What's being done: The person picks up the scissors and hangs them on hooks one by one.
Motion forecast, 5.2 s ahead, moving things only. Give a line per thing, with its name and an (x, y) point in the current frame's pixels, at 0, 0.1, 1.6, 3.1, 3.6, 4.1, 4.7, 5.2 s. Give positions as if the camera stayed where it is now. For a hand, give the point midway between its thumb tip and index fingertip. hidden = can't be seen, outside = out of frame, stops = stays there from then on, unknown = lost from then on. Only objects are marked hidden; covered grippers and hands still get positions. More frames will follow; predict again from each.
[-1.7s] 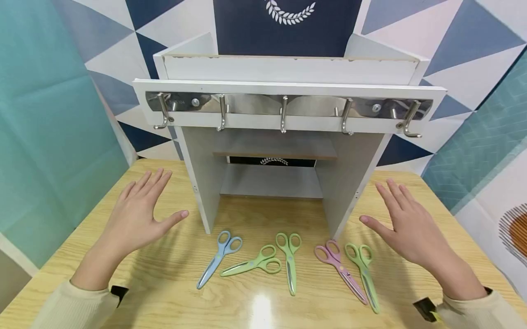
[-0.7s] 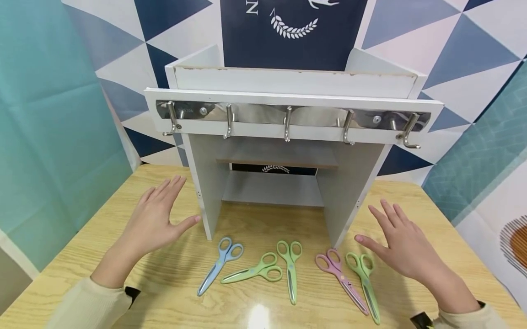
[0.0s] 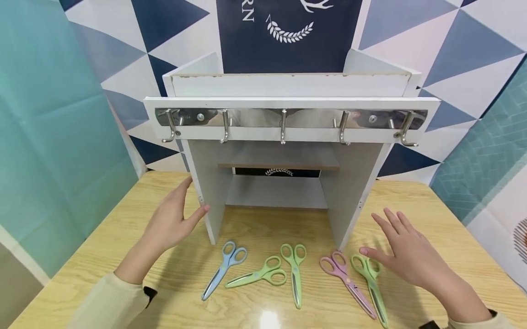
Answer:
light green scissors: (372, 284) (372, 284) (372, 284) (374, 279) (378, 276) (380, 276) stops
left hand: (207, 190) (208, 188) (211, 180) stops
right hand: (376, 232) (377, 233) (379, 262) (386, 273) (396, 272) (400, 282) stops

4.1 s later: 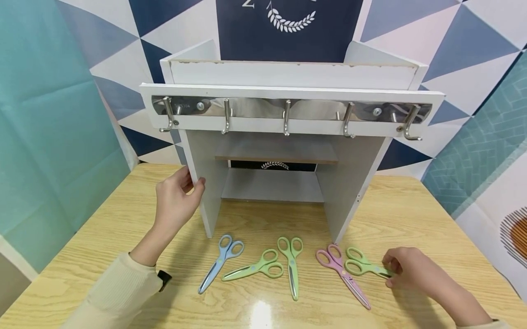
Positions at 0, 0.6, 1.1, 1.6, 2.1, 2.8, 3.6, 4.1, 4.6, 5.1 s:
light green scissors: (375, 269) (375, 270) (379, 270) (377, 265) (378, 266) (378, 263) (370, 257) (362, 255) (358, 249) (351, 246)
right hand: (394, 274) (396, 277) (396, 277) (398, 271) (399, 272) (396, 270) (386, 267) (376, 263) (370, 258) (366, 255)

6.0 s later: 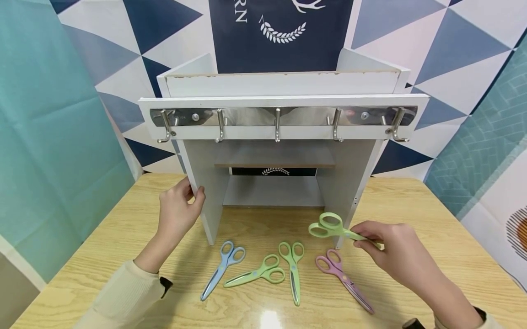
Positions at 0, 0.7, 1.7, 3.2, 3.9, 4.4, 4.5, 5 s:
light green scissors: (345, 233) (345, 220) (369, 195) (394, 175) (392, 175) (391, 174) stops
right hand: (362, 243) (361, 230) (384, 209) (406, 188) (399, 188) (398, 187) stops

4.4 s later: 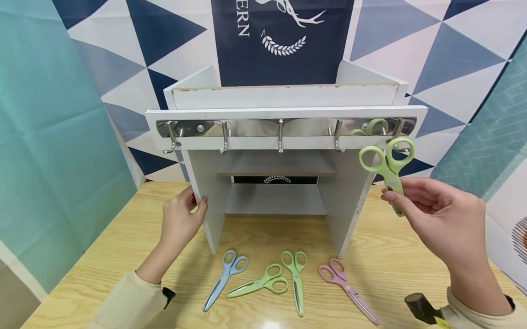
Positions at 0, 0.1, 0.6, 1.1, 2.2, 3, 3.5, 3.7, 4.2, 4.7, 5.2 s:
right hand: (400, 194) (399, 193) (396, 192) (398, 194) (385, 202) (383, 219) (365, 244) (362, 254) (358, 269) (353, 281) (358, 294)

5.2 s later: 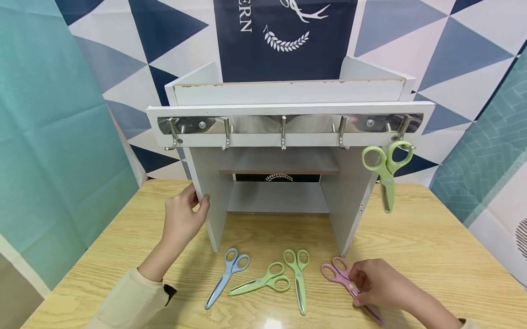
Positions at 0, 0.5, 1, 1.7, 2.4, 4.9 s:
pink scissors: (350, 286) (350, 284) (351, 279) (352, 279) (352, 280) (333, 244)
right hand: (361, 293) (366, 291) (369, 284) (370, 287) (369, 285) (348, 252)

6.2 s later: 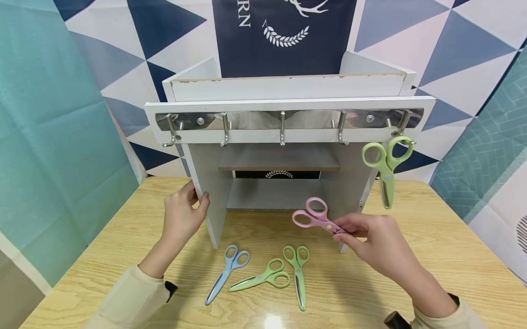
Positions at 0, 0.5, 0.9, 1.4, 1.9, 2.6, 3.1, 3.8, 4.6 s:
pink scissors: (329, 226) (331, 219) (331, 214) (330, 208) (331, 205) (332, 195) (332, 191) (342, 180) (339, 177)
right hand: (342, 235) (344, 228) (345, 223) (343, 218) (344, 215) (346, 207) (346, 200) (352, 192) (347, 188)

